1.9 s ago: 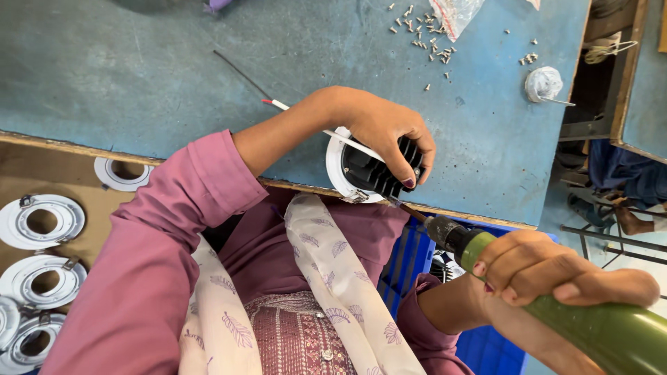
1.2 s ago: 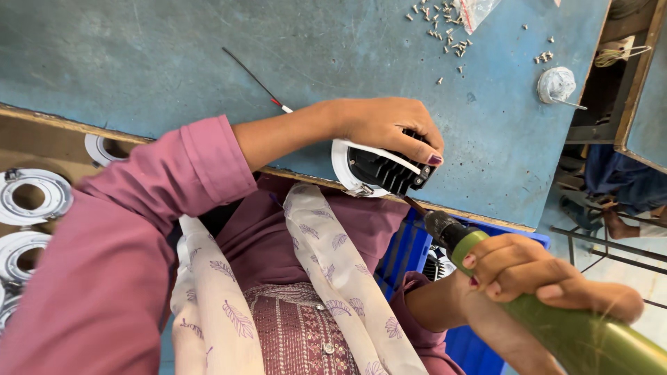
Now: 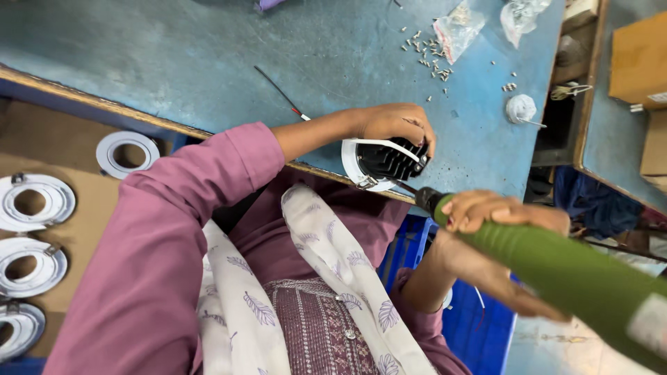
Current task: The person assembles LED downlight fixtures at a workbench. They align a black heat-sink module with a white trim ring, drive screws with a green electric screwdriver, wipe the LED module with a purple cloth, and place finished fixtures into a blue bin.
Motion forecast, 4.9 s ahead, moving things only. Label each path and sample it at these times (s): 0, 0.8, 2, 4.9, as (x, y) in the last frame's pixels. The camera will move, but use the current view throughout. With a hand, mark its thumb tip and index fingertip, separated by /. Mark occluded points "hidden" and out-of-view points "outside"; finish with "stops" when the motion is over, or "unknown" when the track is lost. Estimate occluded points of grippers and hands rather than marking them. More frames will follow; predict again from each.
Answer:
assembled black and white downlight: (381, 160) (384, 151) (401, 247) (439, 305)
green electric screwdriver: (542, 260) outside stops
left hand: (415, 146)/(424, 158) (390, 187)/(375, 119) (424, 307)/(477, 269) unknown
right hand: (575, 327)/(520, 213) outside (407, 273)/(399, 250) (450, 306)/(441, 301)

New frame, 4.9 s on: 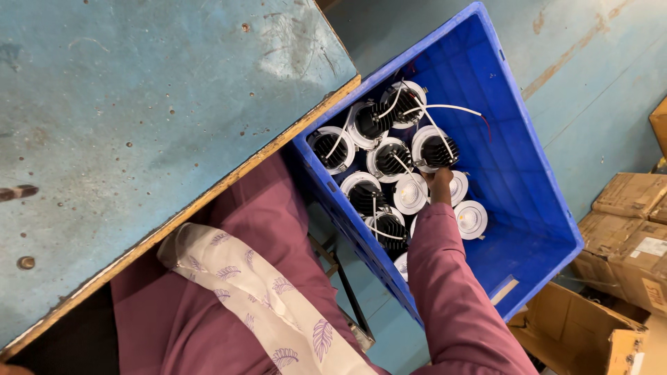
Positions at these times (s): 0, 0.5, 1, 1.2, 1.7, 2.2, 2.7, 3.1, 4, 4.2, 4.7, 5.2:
right hand: (444, 144)/(434, 143) (441, 138)/(469, 140) (427, 146)/(471, 133) (441, 138)/(481, 125) (226, 208)/(210, 204) (60, 227)/(35, 230) outside unknown

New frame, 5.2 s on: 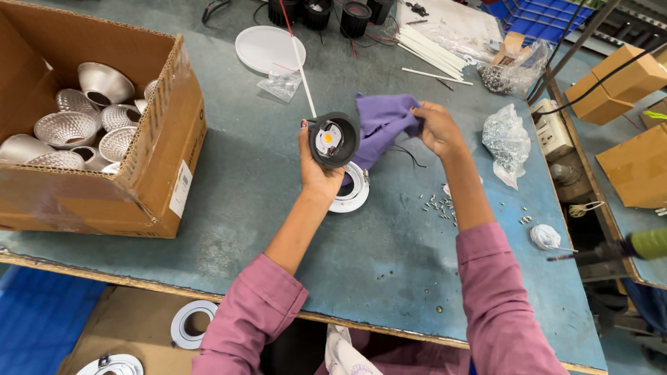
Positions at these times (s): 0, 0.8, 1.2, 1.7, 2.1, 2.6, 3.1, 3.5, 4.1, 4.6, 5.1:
black heat-sink LED module with wire: (333, 140) (338, 141) (337, 143) (335, 145) (338, 142) (345, 149) (348, 151) (355, 148) (352, 146) (360, 134) (357, 144)
purple cloth: (381, 123) (399, 136) (357, 146) (353, 157) (356, 153) (363, 162) (368, 170) (385, 172) (360, 189) (360, 192) (352, 196)
left hand: (301, 123)/(324, 120) (308, 124)/(332, 122) (308, 128)/(332, 125) (316, 129)/(336, 126) (320, 126)/(340, 126) (332, 128)/(347, 135) (336, 130)/(348, 138) (329, 128)/(357, 132) (334, 128)/(349, 130) (333, 122)/(364, 124) (330, 119)/(357, 128)
right hand: (403, 104)/(401, 104) (420, 108)/(413, 111) (350, 151)/(353, 144) (346, 157)/(348, 148) (352, 159)/(351, 153) (364, 166)/(362, 163) (373, 170)/(371, 167) (409, 135)/(403, 134) (369, 158)/(363, 145) (377, 148)/(369, 134) (370, 163)/(362, 148)

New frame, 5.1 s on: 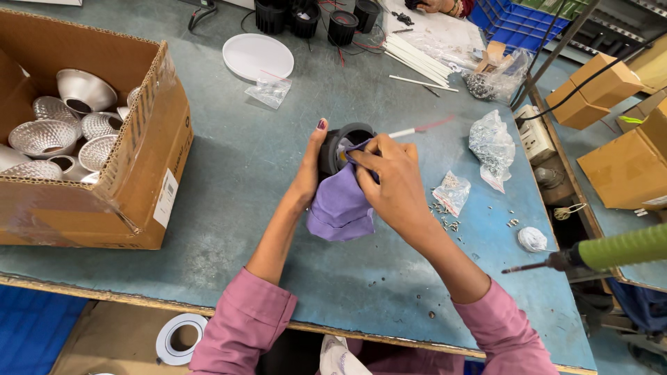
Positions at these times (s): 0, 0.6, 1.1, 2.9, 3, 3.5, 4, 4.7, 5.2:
black heat-sink LED module with wire: (346, 150) (346, 172) (352, 188) (297, 124) (304, 126) (319, 122) (326, 128) (327, 131) (317, 131)
purple cloth: (342, 203) (341, 219) (353, 230) hidden (391, 117) (388, 127) stops
cardboard box of reflectors: (83, 135) (83, 135) (83, 135) (83, 135) (83, 135) (83, 135) (72, 130) (100, 120) (86, 121)
left hand: (318, 126)/(346, 134) (338, 142)/(332, 177) (351, 154)/(333, 196) (259, 117)/(296, 115) (264, 119)/(295, 115) (283, 115)/(311, 110) (295, 116)/(322, 121) (299, 118)/(324, 128) (280, 123)/(315, 120)
right hand: (359, 169)/(351, 155) (358, 193)/(349, 185) (385, 208)/(374, 202) unknown

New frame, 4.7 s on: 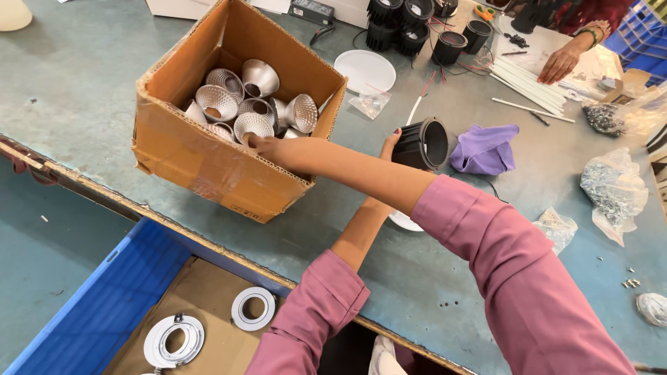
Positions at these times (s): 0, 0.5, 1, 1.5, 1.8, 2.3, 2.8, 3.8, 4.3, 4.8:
white trim ring: (409, 217) (409, 217) (409, 217) (409, 217) (409, 217) (409, 217) (409, 217) (409, 217) (432, 222) (498, 347)
black heat-sink LED module with wire: (421, 145) (411, 143) (392, 146) (394, 159) (397, 160) (393, 155) (418, 164) (408, 156) (365, 138) (422, 171)
silver reflector cup: hidden hidden (318, 126) (406, 159) (408, 161) (413, 156) (436, 168) (424, 156) (375, 133) (432, 183)
cardboard box of reflectors: (238, 112) (231, 112) (198, 117) stops
left hand: (396, 129)/(417, 142) (378, 131)/(411, 133) (348, 141)/(371, 128) (369, 141)/(397, 137) (371, 139)/(404, 137) (369, 132)/(397, 133) (402, 142)/(414, 146) (382, 139)/(394, 137) (337, 126)/(350, 117) (411, 147)/(429, 141)
right hand: (260, 171)/(250, 160) (248, 149)/(223, 131) (297, 166)/(334, 95) (378, 182)/(417, 136) (386, 188)/(416, 136) (393, 185)/(423, 130) (422, 166)/(451, 148) (425, 157)/(443, 149) (416, 249)/(415, 239) outside/(494, 359)

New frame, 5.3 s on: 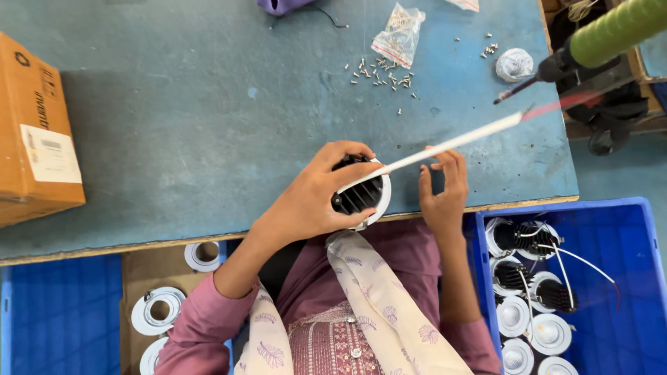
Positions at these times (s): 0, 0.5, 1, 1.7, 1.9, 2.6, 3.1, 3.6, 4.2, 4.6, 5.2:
white trim ring: (360, 193) (360, 193) (357, 188) (355, 188) (355, 186) (354, 187) (354, 187) (353, 186) (354, 185) (348, 182) (347, 175)
left hand: (367, 213)/(381, 168) (372, 225)/(394, 189) (356, 242)/(339, 143) (362, 230)/(340, 158) (363, 229)/(342, 157) (365, 229)/(342, 157) (365, 228)/(337, 157) (364, 227)/(339, 156) (363, 226)/(340, 157) (349, 224)/(323, 158) (327, 222)/(320, 170)
right hand: (422, 167)/(428, 147) (430, 167)/(434, 152) (400, 195)/(412, 153) (350, 221)/(368, 160) (348, 220)/(376, 162) (363, 218)/(370, 161) (362, 219)/(374, 160) (363, 221)/(380, 147) (356, 219)/(379, 160) (401, 209)/(405, 177) (417, 193)/(412, 186)

